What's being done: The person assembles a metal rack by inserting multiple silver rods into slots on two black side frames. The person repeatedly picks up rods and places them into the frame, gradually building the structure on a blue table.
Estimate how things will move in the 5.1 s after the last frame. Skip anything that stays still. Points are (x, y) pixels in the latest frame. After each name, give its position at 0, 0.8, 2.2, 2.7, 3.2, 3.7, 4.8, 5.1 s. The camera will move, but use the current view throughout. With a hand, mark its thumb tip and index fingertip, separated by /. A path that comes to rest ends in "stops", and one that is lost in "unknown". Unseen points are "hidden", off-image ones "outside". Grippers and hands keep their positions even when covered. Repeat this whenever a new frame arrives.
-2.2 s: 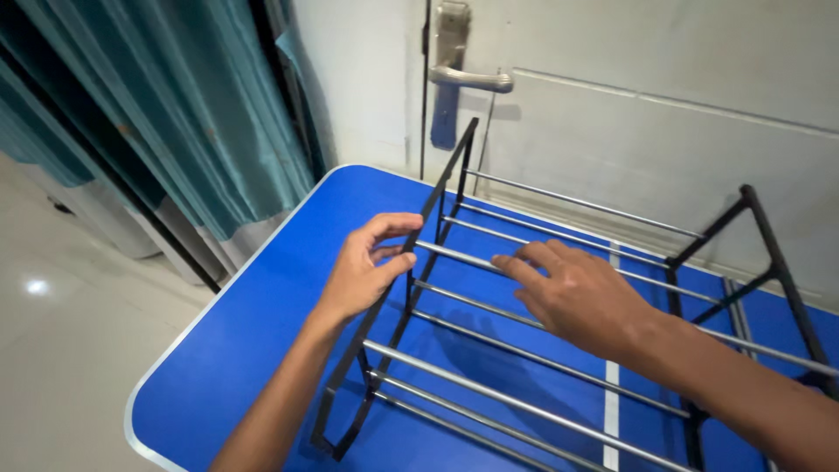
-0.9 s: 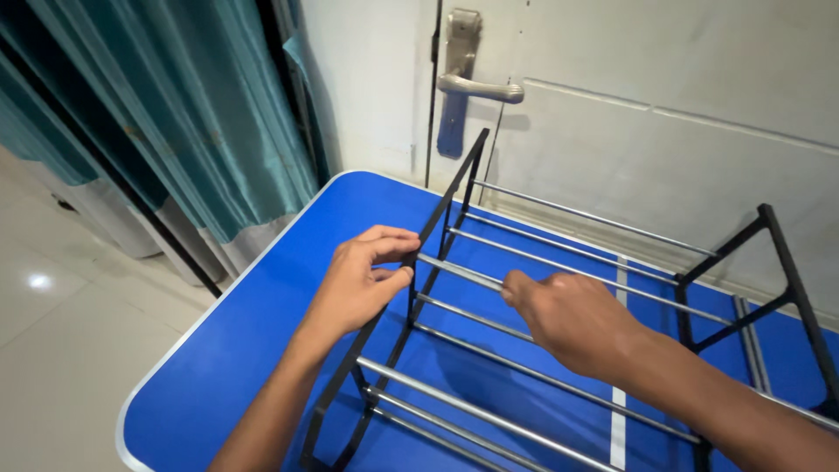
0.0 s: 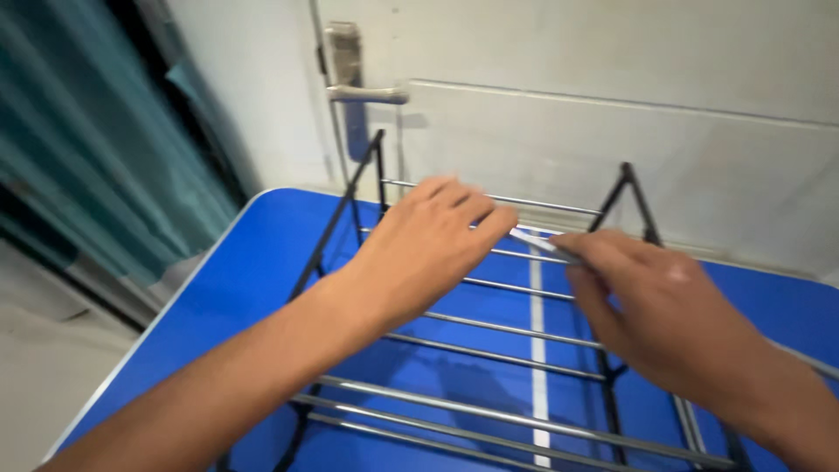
black-framed metal rack: (478, 341) (478, 341) (478, 341) (478, 341) (478, 341) (478, 341) (497, 326) (497, 326)
silver metal rod: (570, 256) (718, 376) (684, 359) (692, 360) (694, 362) hidden hidden hidden
silver metal rod: (518, 420) (518, 420) (518, 420) (518, 420) (518, 420) (402, 400) (427, 390) (437, 378)
left hand: (469, 245)/(497, 220) (747, 351)/(708, 339) (746, 333)/(718, 280) (749, 330)/(721, 277) (766, 320)/(736, 264) (772, 461)/(736, 409) (748, 459)/(724, 446) (736, 440)/(729, 430)
right hand: (577, 278)/(560, 241) (712, 354)/(714, 325) (681, 348)/(673, 338) (686, 345)/(675, 329) (688, 340)/(684, 329) (805, 425)/(776, 356) outside/(746, 399) outside/(746, 387)

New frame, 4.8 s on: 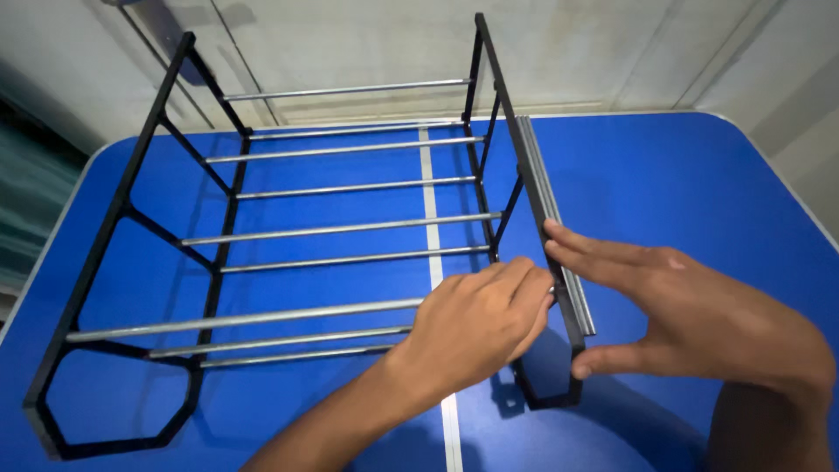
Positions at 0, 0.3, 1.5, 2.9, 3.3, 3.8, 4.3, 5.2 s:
black-framed metal rack: (334, 236) (332, 235) (325, 240) (244, 282) (222, 278) (215, 267) (244, 257) (280, 243)
silver metal rod: (315, 312) (319, 304) (313, 308) (293, 313) (233, 322) (194, 333) (182, 338) (168, 347)
left hand: (550, 300)/(529, 295) (544, 286)/(538, 279) (552, 297)/(538, 282) (250, 373)/(220, 315) outside outside stops
right hand: (589, 376)/(558, 245) (584, 358)/(561, 233) (587, 361)/(564, 237) (333, 348)/(281, 283) (205, 354)/(102, 336) (95, 374)/(81, 352) (86, 383)/(72, 346) (98, 376)/(99, 354)

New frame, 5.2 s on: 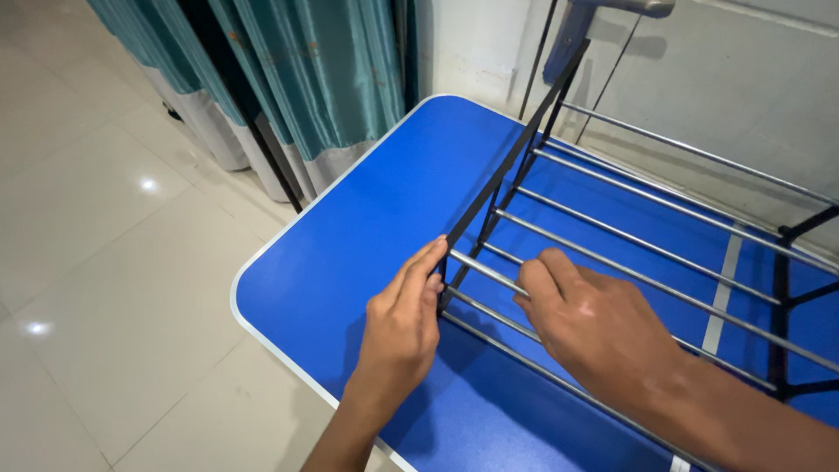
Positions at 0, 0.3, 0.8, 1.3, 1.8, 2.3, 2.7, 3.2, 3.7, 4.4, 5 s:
black-framed metal rack: (653, 279) (655, 283) (658, 285) (663, 289) (663, 289) (663, 289) (663, 289) (663, 289) (663, 289) (663, 289) (661, 296)
silver metal rod: (610, 330) (613, 336) (631, 343) (794, 380) outside outside outside outside outside outside hidden
left hand: (436, 276)/(443, 242) (437, 276)/(441, 244) (437, 275)/(442, 239) (584, 325)/(626, 290) outside outside outside outside outside outside (762, 242)/(768, 223)
right hand: (517, 307)/(532, 292) (520, 312)/(534, 299) (536, 317)/(548, 301) (653, 353)/(657, 332) outside outside outside outside outside outside outside

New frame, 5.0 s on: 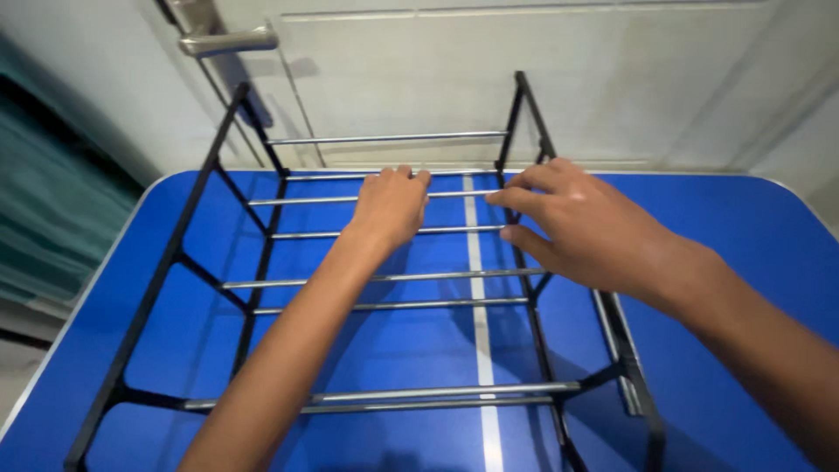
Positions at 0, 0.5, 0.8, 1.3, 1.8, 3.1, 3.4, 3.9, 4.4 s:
black-framed metal rack: (380, 282) (401, 316) (398, 340) (405, 346) (387, 324) (386, 322) (392, 325) (404, 334) (404, 334)
silver metal rod: (388, 138) (388, 138) (388, 138) (388, 138) (394, 216) (400, 210) (401, 210) (365, 212) (375, 227)
silver metal rod: (387, 198) (401, 238) (399, 266) (399, 287) stops
left hand: (423, 201)/(422, 184) (417, 230)/(423, 227) (419, 261)/(422, 257) (470, 254)/(466, 238) (523, 209)/(528, 200) (537, 215)/(529, 203) (539, 210)/(530, 202) (473, 189)/(468, 156) (252, 222)/(238, 192)
right hand: (509, 234)/(494, 197) (464, 260)/(428, 215) (483, 274)/(432, 244) (533, 217)/(516, 172) (584, 200)/(569, 168) (569, 221)/(566, 163) (575, 216)/(562, 154) (491, 224)/(473, 168) (311, 230)/(306, 197)

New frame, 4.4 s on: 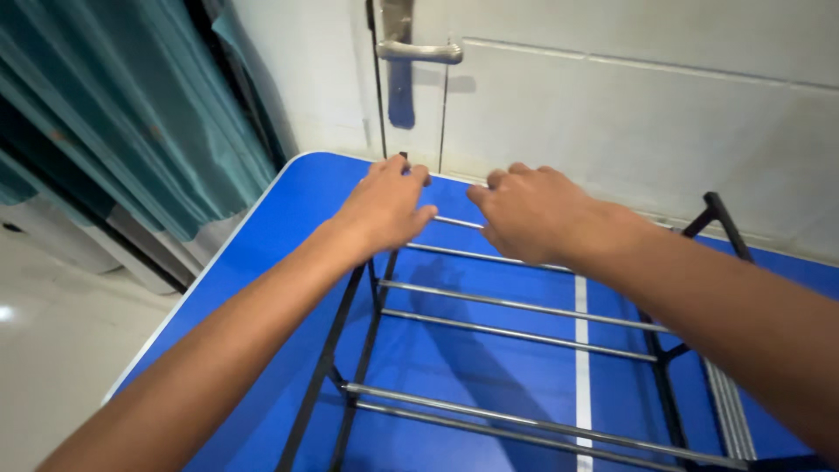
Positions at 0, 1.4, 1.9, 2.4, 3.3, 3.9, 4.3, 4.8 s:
black-framed metal rack: (531, 354) (522, 329) (524, 331) (546, 319) stops
silver metal rod: (551, 245) (531, 244) (534, 244) (557, 188) outside (819, 333) (746, 365) (732, 361)
left hand: (433, 212)/(424, 183) (389, 214)/(397, 177) (390, 217)/(379, 165) (400, 135)/(407, 112) (781, 160)/(820, 139) (829, 320)/(799, 301) (814, 307)/(789, 292) (816, 305)/(797, 291)
right hand: (491, 233)/(489, 202) (435, 218)/(447, 221) (451, 210)/(451, 202) (442, 143)/(438, 130) outside (815, 334)/(817, 315) (744, 364)/(751, 368) (736, 365)/(733, 354)

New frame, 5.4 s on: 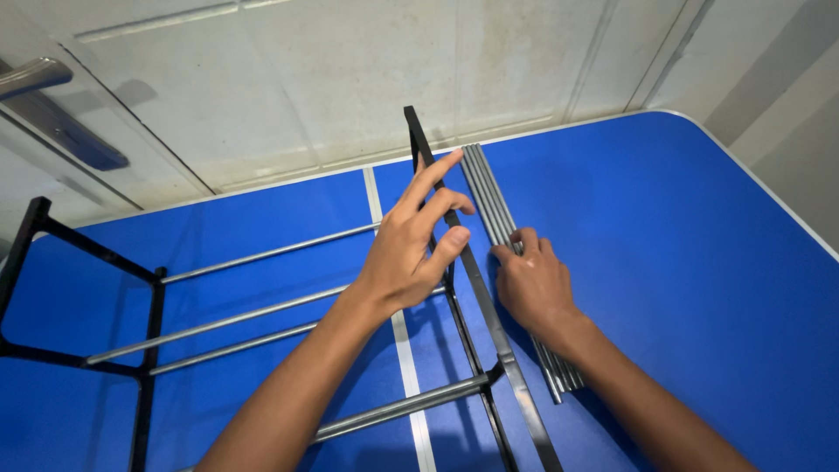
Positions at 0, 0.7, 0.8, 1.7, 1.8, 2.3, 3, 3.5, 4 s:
left hand: (468, 230)/(466, 212) (467, 232)/(465, 212) (469, 232)/(466, 212) (458, 220)/(466, 178) (454, 217)/(462, 175) (455, 218)/(459, 177) (416, 203)/(407, 181) (432, 269)/(427, 260) (430, 268)/(428, 261)
right hand: (506, 270)/(495, 251) (502, 268)/(496, 242) (503, 268)/(496, 242) (501, 272)/(494, 242) (503, 271)/(495, 240) (501, 270)/(497, 236) (489, 259)/(482, 229) (483, 257)/(455, 222) (479, 266)/(457, 222)

